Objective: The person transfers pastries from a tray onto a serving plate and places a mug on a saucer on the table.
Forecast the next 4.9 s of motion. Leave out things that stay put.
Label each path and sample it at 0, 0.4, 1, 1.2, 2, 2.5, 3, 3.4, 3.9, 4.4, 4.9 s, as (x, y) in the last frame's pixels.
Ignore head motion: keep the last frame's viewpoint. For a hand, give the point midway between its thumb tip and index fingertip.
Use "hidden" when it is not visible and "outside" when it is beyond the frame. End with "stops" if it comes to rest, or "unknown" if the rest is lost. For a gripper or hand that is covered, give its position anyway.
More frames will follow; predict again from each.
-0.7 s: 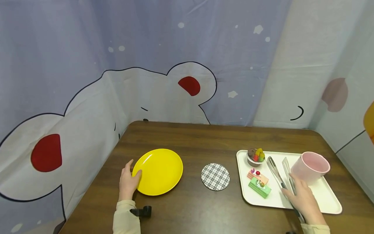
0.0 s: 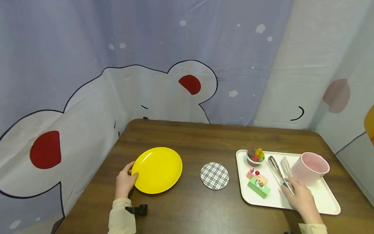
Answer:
metal serving tongs: (287, 183) (294, 177) (290, 199) (290, 203) (285, 205) (280, 199) (249, 185) (233, 176) (211, 175) (189, 175) (181, 178)
green cake slice: (259, 187) (259, 187) (259, 187) (259, 187) (256, 186) (252, 179) (223, 167) (208, 163) (188, 165) (168, 167) (160, 173)
right hand: (280, 181) (291, 180) (291, 205) (292, 210) (286, 211) (282, 205) (252, 189) (236, 181) (215, 178) (194, 177) (185, 179)

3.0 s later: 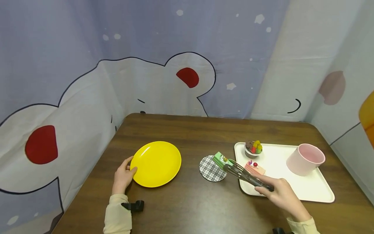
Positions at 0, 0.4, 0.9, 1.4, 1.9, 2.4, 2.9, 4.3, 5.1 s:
metal serving tongs: (248, 177) (232, 169) (211, 168) (189, 168) (181, 172) (179, 173) (181, 172) (209, 169) (240, 168)
green cake slice: (222, 161) (208, 156) (188, 159) (168, 161) (160, 167) stops
right hand: (250, 181) (235, 174) (214, 171) (193, 170) (185, 173) (184, 174) (185, 174) (212, 173) (240, 173)

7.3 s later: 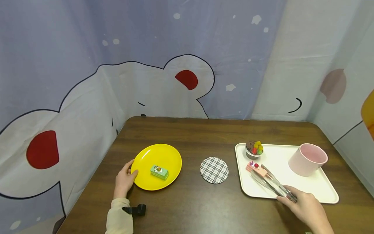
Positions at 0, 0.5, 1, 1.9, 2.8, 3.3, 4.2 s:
metal serving tongs: (276, 184) (275, 185) (268, 181) (251, 173) (220, 166) (209, 163) (193, 165)
pink cake slice: (257, 170) (256, 169) (248, 166) (231, 159) (199, 154) (188, 153) (175, 157)
right hand: (276, 191) (276, 191) (270, 187) (252, 177) (223, 169) (211, 166) (195, 169)

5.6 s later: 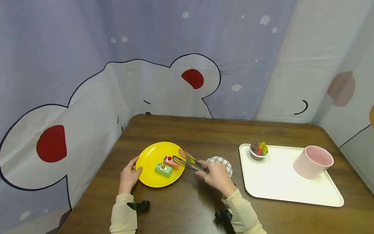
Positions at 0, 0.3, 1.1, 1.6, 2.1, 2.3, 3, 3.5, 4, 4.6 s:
metal serving tongs: (193, 164) (195, 161) (213, 163) (233, 164) (252, 165) (262, 169) (276, 174) (271, 175) (268, 172) (267, 170)
right hand: (194, 166) (197, 164) (214, 170) (234, 168) (250, 168) (258, 169) (272, 174) (268, 172) (263, 173) (262, 174)

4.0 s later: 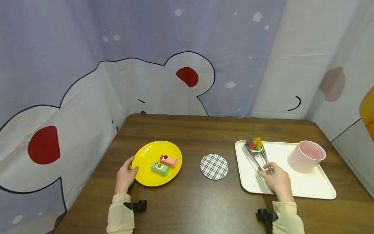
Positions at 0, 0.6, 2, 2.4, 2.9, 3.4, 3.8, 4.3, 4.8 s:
metal serving tongs: (263, 168) (263, 166) (220, 160) (205, 159) (192, 157) (187, 158) (184, 162) (182, 164) (184, 165)
fruit-topped dessert cup: (254, 146) (254, 144) (207, 140) (192, 142) (178, 144) (173, 147) (168, 151) stops
right hand: (258, 169) (258, 170) (218, 166) (206, 166) (195, 166) (189, 167) (184, 170) (181, 171) (184, 167)

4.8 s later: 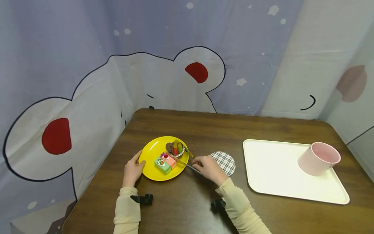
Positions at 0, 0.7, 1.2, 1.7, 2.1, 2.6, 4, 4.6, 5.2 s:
metal serving tongs: (191, 162) (202, 162) (223, 159) (253, 163) (265, 167) (281, 172) (288, 183) (291, 188) (291, 188)
right hand: (190, 164) (202, 163) (218, 162) (244, 163) (256, 168) (274, 174) (288, 184) (340, 170) (347, 157)

